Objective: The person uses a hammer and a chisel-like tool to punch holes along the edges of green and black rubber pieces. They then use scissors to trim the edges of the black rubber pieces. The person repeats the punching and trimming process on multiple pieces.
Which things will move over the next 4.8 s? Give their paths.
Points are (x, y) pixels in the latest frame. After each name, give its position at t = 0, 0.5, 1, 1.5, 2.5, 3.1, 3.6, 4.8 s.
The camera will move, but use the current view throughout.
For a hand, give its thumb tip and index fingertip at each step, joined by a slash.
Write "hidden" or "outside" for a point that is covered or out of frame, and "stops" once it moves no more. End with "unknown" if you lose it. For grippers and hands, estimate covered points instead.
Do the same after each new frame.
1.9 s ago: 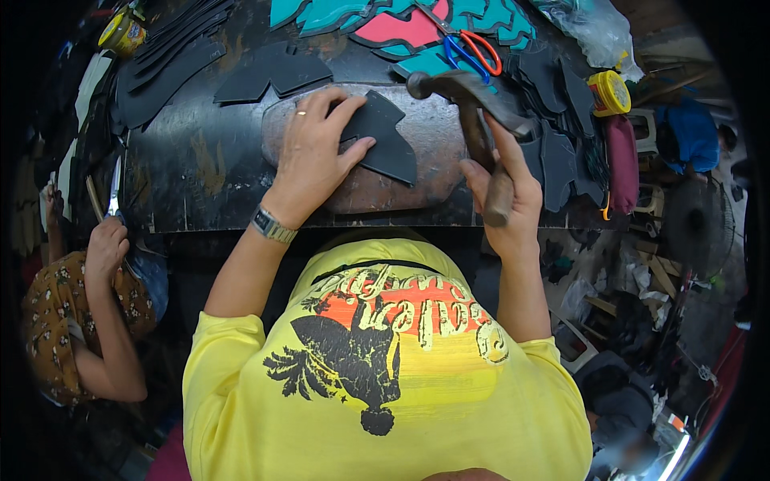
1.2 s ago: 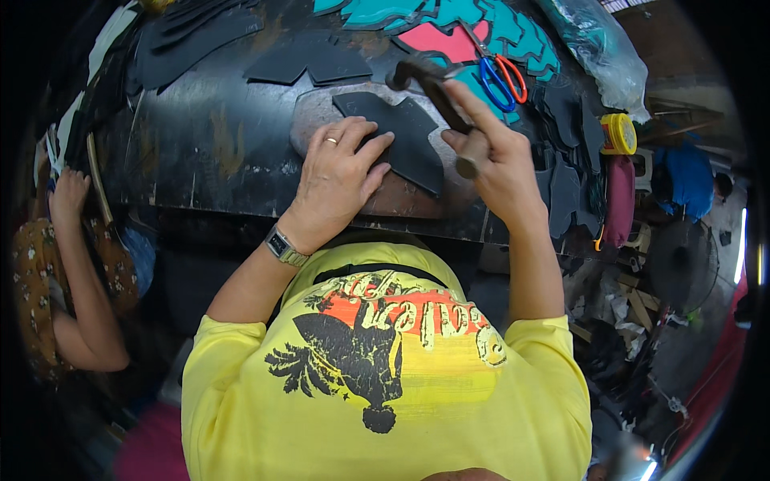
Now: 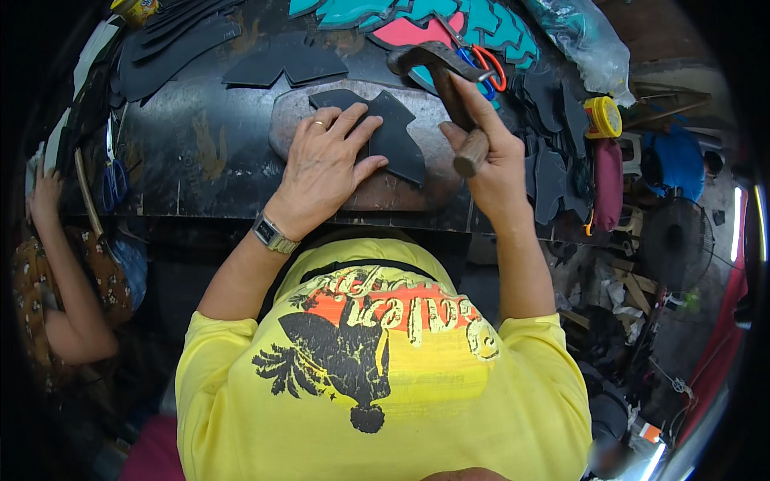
hammer with wooden handle: (446, 84) (440, 110) (485, 124) (447, 164) (483, 214) (493, 219) stops
wooden-handled awl: (472, 152) (458, 161) (505, 195) (467, 218) (494, 254) (460, 214) (429, 170) (325, 93)
black and green rubber piece: (379, 130) (383, 131) (384, 130) (379, 133) (367, 132) (370, 133) (376, 149) (301, 82)
black and green rubber piece: (284, 63) (284, 63) (284, 63) (284, 63) (284, 63) (284, 63) (284, 63) (297, 90)
left hand: (377, 159)/(376, 118) (383, 149)/(378, 110) (394, 137)/(391, 84) (380, 158)/(368, 93) (375, 185)/(408, 162) (369, 151)/(375, 104) (359, 159)/(372, 100) (301, 85)/(298, 64)
right hand: (438, 134)/(441, 86) (451, 155)/(451, 114) (470, 170)/(489, 125) (446, 205)/(454, 170) (487, 239)/(503, 215) (433, 194)/(450, 160) (402, 153)/(422, 118) (344, 98)/(334, 53)

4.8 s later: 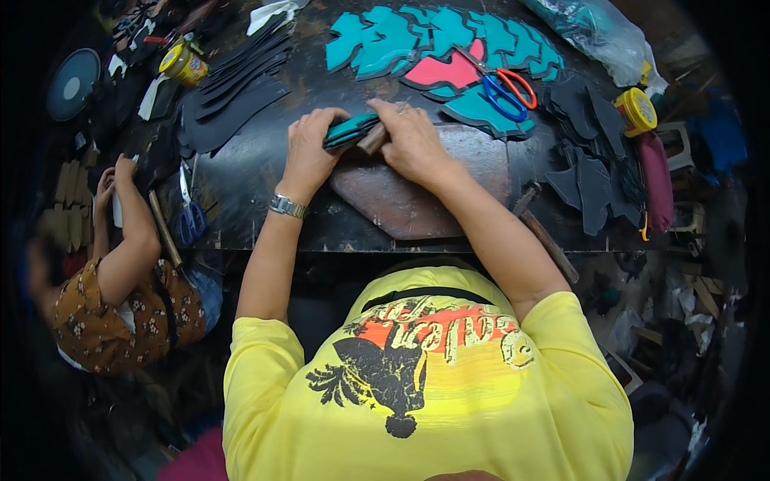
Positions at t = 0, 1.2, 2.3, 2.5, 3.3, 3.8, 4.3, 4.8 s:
wooden-handled awl: (374, 137) (582, 229) (588, 239) (596, 236) (598, 231) (541, 170) stops
black and green rubber piece: (351, 130) (354, 105) stops
black and green rubber piece: (484, 113) (484, 113) (484, 113) (484, 113) (484, 113) (484, 113) (489, 115) (504, 115)
left hand: (351, 132)/(345, 114) (460, 222)/(468, 203) (547, 146)/(560, 146) (546, 151)/(556, 148) (532, 132)/(536, 124) (472, 123)/(455, 88) (473, 130)/(477, 99) (474, 125)/(494, 106)
right hand: (392, 139)/(374, 100) (573, 224)/(587, 203) (585, 233)/(587, 219) (593, 232)/(596, 216) (581, 217)/(589, 210) (530, 165)/(544, 145) (504, 96)/(499, 68) (512, 90)/(513, 60)

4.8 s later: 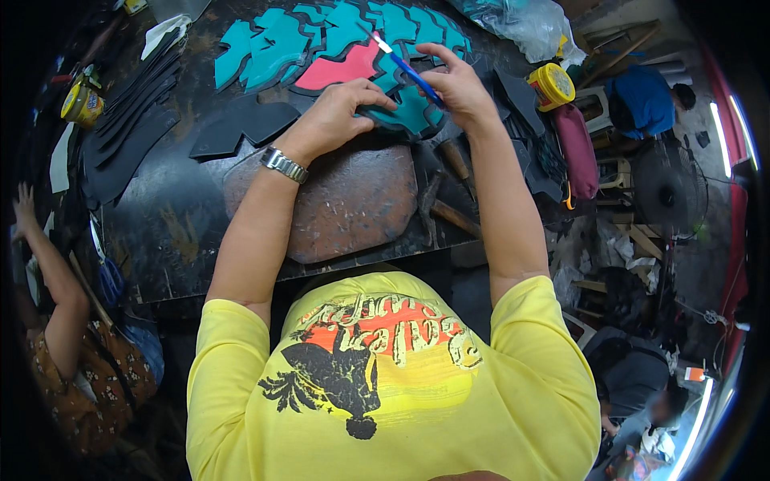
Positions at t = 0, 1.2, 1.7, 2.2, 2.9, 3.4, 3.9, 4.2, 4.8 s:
red and blue scissors: (407, 70) (479, 131) (446, 206) (414, 268) (402, 260) stops
black and green rubber piece: (403, 111) (326, 75) (304, 188) (304, 183) (314, 190) stops
black and green rubber piece: hidden (418, 130) (435, 127) stops
left hand: (372, 124)/(393, 101) (305, 54)/(298, 40) (325, 199)/(262, 119) (332, 194)/(334, 186) (337, 192)/(346, 189) (338, 191)/(350, 187) (339, 192)/(348, 189) stops
right hand: (412, 80)/(414, 49) (444, 138)/(470, 105) (419, 213)/(432, 173) (401, 287)/(411, 284) (391, 288)/(400, 282) (396, 281)/(399, 281) (391, 282)/(399, 281) (391, 282)/(401, 280) (386, 286)/(401, 280)

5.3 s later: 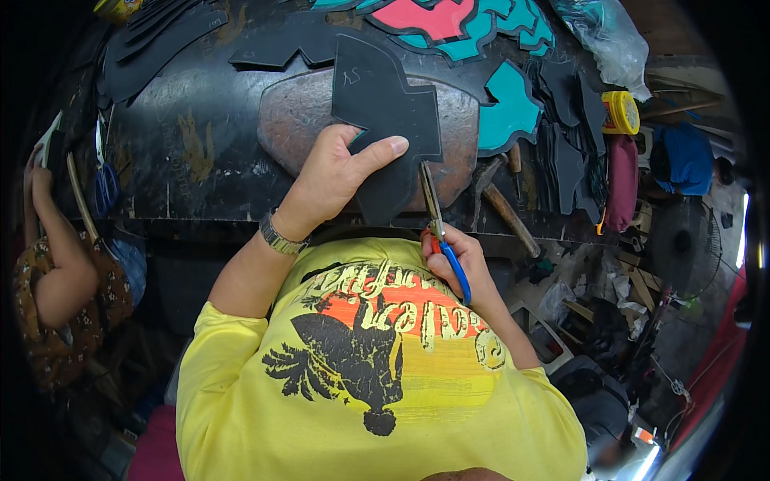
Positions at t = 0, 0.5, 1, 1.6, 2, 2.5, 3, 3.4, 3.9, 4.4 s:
red and blue scissors: (438, 232) (437, 232) (436, 231) (435, 230) (436, 231) (435, 231) (435, 232) (479, 223) (547, 168) (453, 225)
black and green rubber piece: (387, 125) (388, 123) (387, 121) (387, 119) (387, 118) (386, 117) (382, 117) (372, 107) (427, 129) (374, 112)
left hand: (400, 143)/(405, 148) (400, 141)/(408, 147) (401, 138)/(406, 146) (401, 139)/(403, 148) (400, 138)/(403, 145) (396, 133)/(402, 141) (393, 132)/(401, 139) (388, 147)/(388, 145) (308, 130)/(402, 119) (374, 135)/(380, 125)
right hand: (413, 259)/(429, 256) (412, 259)/(429, 256) (413, 259)/(426, 253) (413, 260)/(425, 255) (414, 261)/(426, 254) (413, 261)/(426, 254) (412, 264)/(426, 254) (461, 263)/(452, 231) (497, 158)/(502, 144) (450, 270)/(442, 237)

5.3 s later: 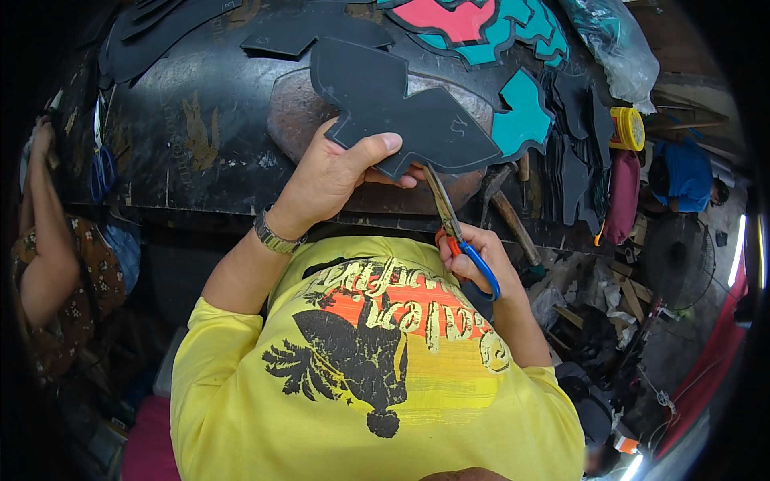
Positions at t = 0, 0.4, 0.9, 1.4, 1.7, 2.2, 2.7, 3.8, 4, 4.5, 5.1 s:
red and blue scissors: (455, 233) (451, 235) (450, 231) (450, 230) (449, 229) (449, 231) (449, 232) (447, 238) (449, 234) (448, 234) (550, 177)
black and green rubber piece: (401, 117) (401, 117) (399, 115) (400, 114) (399, 113) (401, 113) (402, 115) (403, 123) (403, 116) (400, 116) (334, 80)
left hand: (394, 136)/(413, 133) (394, 139)/(413, 135) (395, 136)/(413, 133) (397, 138)/(413, 133) (396, 136)/(412, 132) (396, 139)/(412, 134) (399, 142)/(414, 137) (396, 144)/(411, 142) (396, 138)/(412, 138) (396, 138)/(409, 139) (324, 114)/(301, 108)
right hand: (440, 262)/(447, 257) (442, 263)/(437, 254) (440, 263)/(439, 250) (430, 260)/(442, 250) (429, 262)/(440, 253) (427, 260)/(441, 252) (427, 262)/(442, 252) (424, 271)/(443, 257) (426, 267)/(443, 252) (422, 268)/(445, 253) (516, 190)/(537, 187)

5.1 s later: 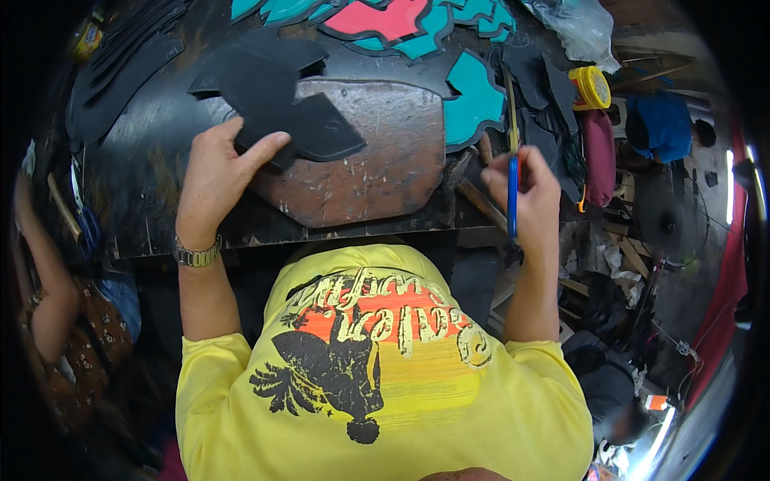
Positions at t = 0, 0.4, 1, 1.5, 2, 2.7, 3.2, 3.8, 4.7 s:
red and blue scissors: (514, 154) (514, 97) (540, 156) (457, 223) (432, 228) (427, 225) (423, 223) stops
black and green rubber piece: (474, 100) (474, 100) (411, 222) (372, 118) (370, 122) (362, 122) (361, 118) stops
left hand: (276, 140)/(256, 138) (313, 152)/(308, 107) (397, 171)/(410, 139) (381, 162)/(384, 153) (376, 154)/(389, 144) (378, 153)/(392, 146) (374, 154)/(383, 143) (373, 154)/(379, 143) (370, 151)/(378, 149)
right hand: (481, 174)/(502, 167) (495, 109)/(512, 102) (471, 190)/(485, 162) (450, 254)/(431, 242) (414, 254)/(420, 251) (406, 254)/(415, 253) (399, 251)/(411, 251) (397, 254)/(410, 252) (396, 258)/(412, 255)

